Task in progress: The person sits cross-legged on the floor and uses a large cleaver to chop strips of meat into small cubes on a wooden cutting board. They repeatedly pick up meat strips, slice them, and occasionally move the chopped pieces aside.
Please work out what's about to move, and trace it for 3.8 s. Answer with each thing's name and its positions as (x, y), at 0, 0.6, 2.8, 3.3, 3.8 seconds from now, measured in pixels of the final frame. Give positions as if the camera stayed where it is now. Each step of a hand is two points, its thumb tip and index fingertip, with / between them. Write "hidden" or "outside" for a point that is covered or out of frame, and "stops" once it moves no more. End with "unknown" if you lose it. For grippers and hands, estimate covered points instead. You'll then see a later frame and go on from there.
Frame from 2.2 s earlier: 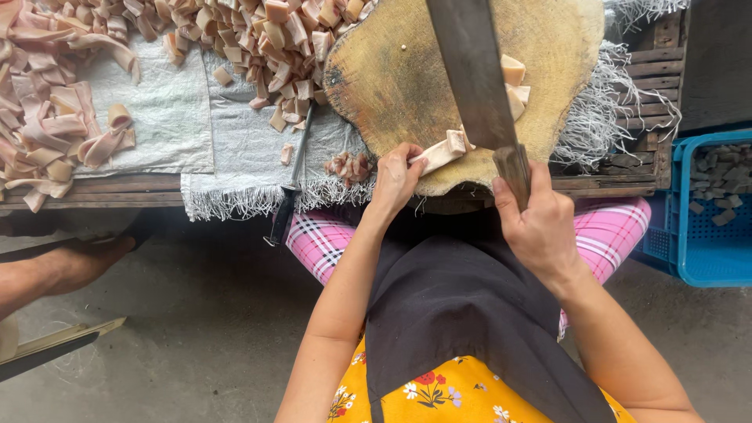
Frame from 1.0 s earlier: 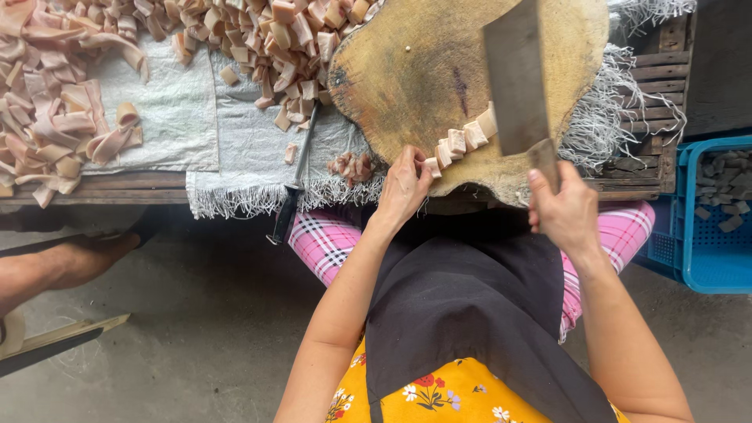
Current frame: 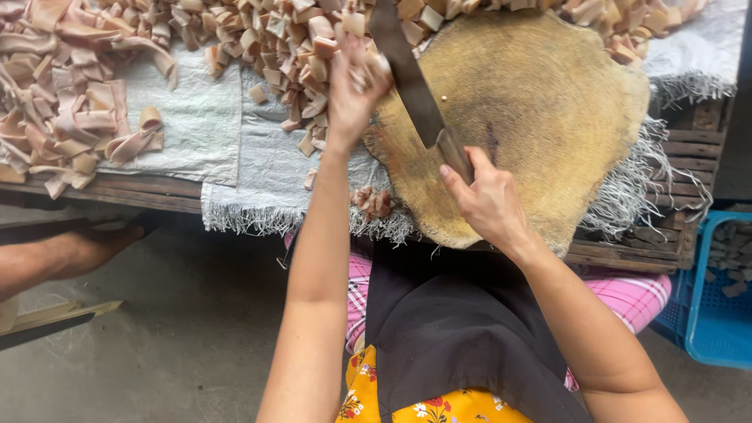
large cleaver: (414, 88) (449, 117) hidden hidden (452, 108)
bunch of meat strips: (59, 100) (59, 100) hidden hidden (130, 100)
left hand: (394, 81)/(353, 39) (367, 44)/(338, 0) unknown
right hand: (447, 171)/(461, 156) (471, 185)/(488, 172) unknown

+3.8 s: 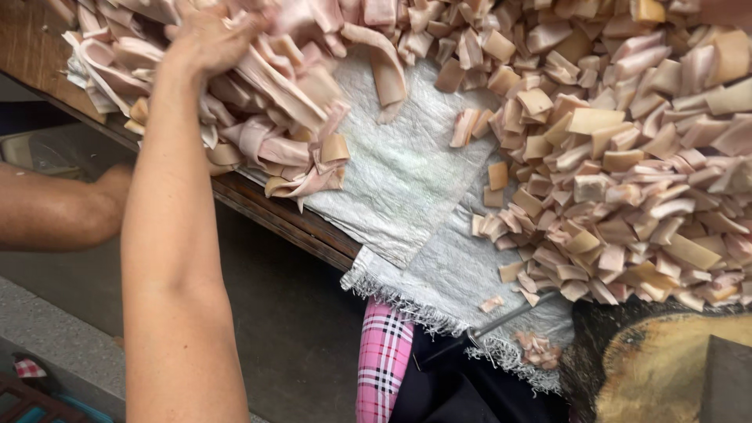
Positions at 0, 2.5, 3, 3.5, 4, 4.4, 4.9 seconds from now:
large cleaver: (729, 382) hidden (704, 357) (702, 365) (737, 422) outside outside
bunch of meat strips: (264, 82) (441, 161) (445, 182) (427, 179) (463, 197) (497, 247) (496, 219)
pink meat strip: hidden (306, 242) (306, 242) (306, 242) (306, 242) (306, 242) (270, 242)
left hand: (265, 21)/(255, 12) (441, 149)/(403, 131) (494, 244)/(444, 196) (348, 158)/(304, 145) (446, 216)/(432, 197) (656, 296)/(681, 257) (301, 224)/(291, 179)

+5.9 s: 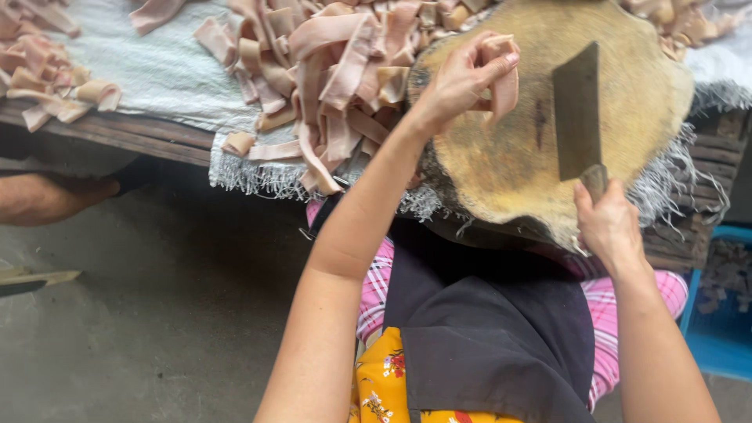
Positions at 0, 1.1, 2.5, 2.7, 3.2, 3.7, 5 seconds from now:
large cleaver: (578, 118) (554, 123) (478, 168) (540, 153) (576, 150) (611, 110) (535, 139)
pink meat strip: (503, 82) (493, 162) (524, 151) (555, 143) (582, 137) (631, 128) (631, 128)
pink meat strip: (349, 65) (349, 65) (349, 65) (353, 60) (487, 124) (502, 159) (504, 162)
left hand: (506, 57)/(503, 51) (468, 166)/(462, 160) (351, 107)/(328, 85) (353, 94)/(332, 74) (476, 141)/(466, 124) (467, 163)/(459, 156) (473, 161)/(469, 156)
right hand: (579, 184)/(599, 194) (568, 204)/(580, 200) (517, 235)/(528, 227) (558, 224)/(570, 225) (578, 218)/(587, 224) (587, 199)/(605, 195) (549, 213)/(563, 207)

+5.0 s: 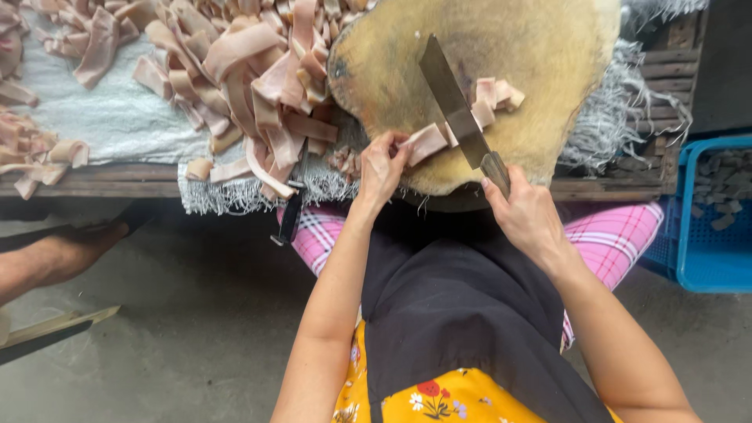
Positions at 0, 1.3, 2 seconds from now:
large cleaver: (456, 108) (445, 88) (501, 116)
left hand: (409, 141)/(405, 136) (357, 131)/(350, 117) (307, 75)/(302, 67)
right hand: (485, 181)/(501, 170) (477, 187)/(488, 178) (515, 184)/(530, 193)

